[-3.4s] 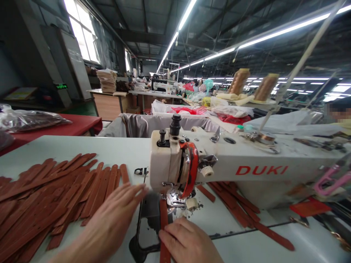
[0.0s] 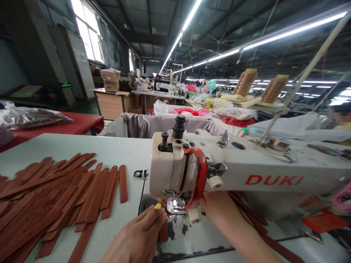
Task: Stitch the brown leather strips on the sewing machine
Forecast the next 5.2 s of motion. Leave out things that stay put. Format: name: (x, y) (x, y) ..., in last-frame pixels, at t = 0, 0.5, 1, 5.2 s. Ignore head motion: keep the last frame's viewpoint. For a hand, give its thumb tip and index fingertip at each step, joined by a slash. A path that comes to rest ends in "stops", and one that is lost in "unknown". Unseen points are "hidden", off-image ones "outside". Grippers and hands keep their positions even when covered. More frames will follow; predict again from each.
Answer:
short brown leather strip: (163, 226) (161, 208) hidden (130, 181)
short brown leather strip: hidden (222, 200) (166, 244) (162, 235)
left hand: (154, 231)/(171, 216) (154, 234)/(172, 219) (153, 193)/(156, 203) (139, 247)/(165, 228)

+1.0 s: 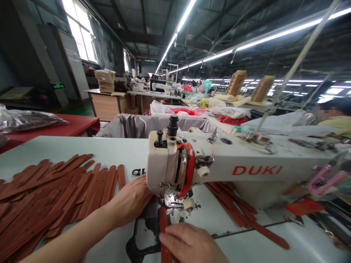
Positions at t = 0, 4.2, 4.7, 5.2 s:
short brown leather strip: (164, 232) (159, 229) (158, 221) (159, 219)
left hand: (151, 188)/(154, 197) (138, 238)/(162, 219) (147, 231)/(169, 216) (148, 228)/(169, 213)
right hand: (165, 244)/(158, 237) (159, 243)/(161, 250) (166, 227)/(160, 237) unknown

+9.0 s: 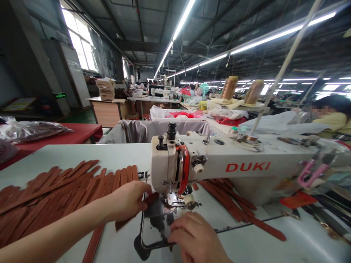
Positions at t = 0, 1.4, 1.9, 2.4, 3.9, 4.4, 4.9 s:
short brown leather strip: (137, 209) (166, 202) (162, 192) hidden (139, 174) stops
short brown leather strip: hidden hidden hidden (165, 224) (163, 212) (163, 219) (163, 224)
left hand: (151, 202)/(154, 191) (154, 226)/(172, 212) (154, 229)/(172, 211) (163, 187)/(160, 183) (155, 225)/(174, 212) unknown

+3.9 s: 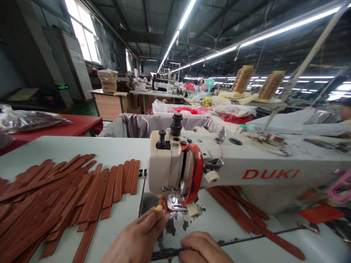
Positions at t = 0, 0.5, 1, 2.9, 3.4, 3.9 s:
short brown leather strip: (161, 223) (161, 228) (160, 233) hidden (131, 203) (131, 203)

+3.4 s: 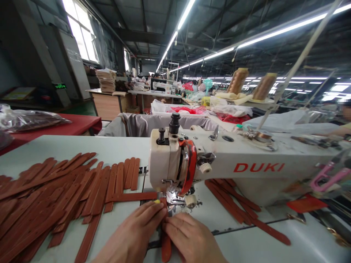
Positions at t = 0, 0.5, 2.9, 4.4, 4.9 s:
short brown leather strip: (166, 234) (165, 235) (161, 222) (161, 203) (149, 197)
left hand: (146, 226)/(166, 209) (149, 229)/(171, 211) (148, 232)/(162, 216) (148, 225)/(173, 209) (143, 205)/(157, 199)
right hand: (169, 235)/(160, 229) (174, 234)/(161, 231) (160, 238)/(164, 248) (206, 166)/(199, 163) (204, 171)/(201, 173)

